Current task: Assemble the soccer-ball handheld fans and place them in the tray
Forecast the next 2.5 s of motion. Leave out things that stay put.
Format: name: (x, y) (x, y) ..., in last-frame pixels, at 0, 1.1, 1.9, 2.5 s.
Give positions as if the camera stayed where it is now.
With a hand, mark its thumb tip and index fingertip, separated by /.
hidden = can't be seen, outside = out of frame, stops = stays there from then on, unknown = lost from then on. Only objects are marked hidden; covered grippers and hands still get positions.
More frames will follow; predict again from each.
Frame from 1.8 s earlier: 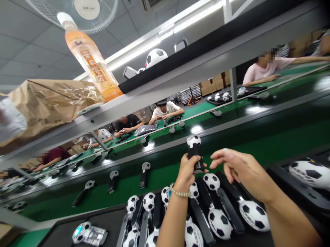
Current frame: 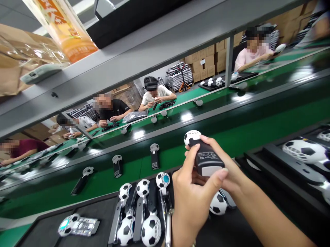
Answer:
soccer-ball handheld fan: (203, 153) (198, 156) stops
left hand: (223, 171)/(202, 147) (215, 173)/(211, 147) (212, 169)/(215, 154) (212, 164)/(215, 153)
right hand: (199, 138)/(191, 146) (198, 141)/(195, 147) (195, 140)/(196, 149) (196, 140)/(198, 146)

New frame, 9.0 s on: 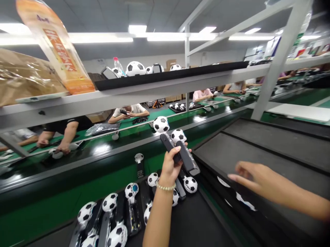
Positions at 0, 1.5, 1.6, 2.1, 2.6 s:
soccer-ball handheld fan: (186, 151) (212, 145) (211, 145) (229, 122) hidden
soccer-ball handheld fan: (167, 139) (195, 142) (195, 142) (191, 138) (209, 141)
left hand: (180, 147)/(184, 145) (194, 145)/(198, 145) (194, 145)/(198, 145) (193, 146)/(188, 143) (210, 154)/(202, 146)

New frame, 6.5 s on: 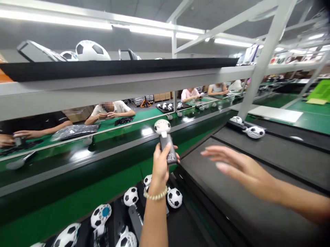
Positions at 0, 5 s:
right hand: (217, 168)/(206, 155) (182, 149)/(185, 154)

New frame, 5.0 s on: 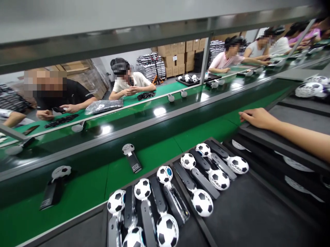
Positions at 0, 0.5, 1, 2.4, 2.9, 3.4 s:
soccer-ball handheld fan: (131, 158) (131, 158) (131, 158) (271, 125) (264, 129) (269, 119)
right hand: (239, 114)/(241, 120) (237, 112)/(242, 121) (239, 115)/(241, 121) (244, 122)/(248, 133) (240, 123)/(246, 134) (255, 117)/(246, 126)

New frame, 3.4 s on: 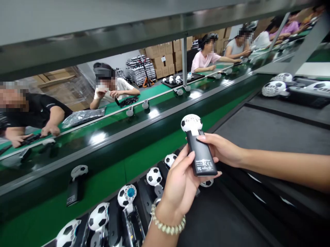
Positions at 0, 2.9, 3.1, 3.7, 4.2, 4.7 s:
soccer-ball handheld fan: (76, 184) (76, 184) (121, 162) (198, 141) (209, 169) (208, 168)
left hand: (195, 152)/(198, 140) (180, 162)/(178, 156) (143, 151)/(139, 148) (204, 159)/(187, 143) (203, 160)/(216, 158) (221, 175)/(212, 154)
right hand: (195, 138)/(194, 144) (201, 180)/(207, 184) (201, 179)/(206, 182) (196, 135)/(186, 134) (187, 146)/(194, 154) (190, 141)/(186, 135)

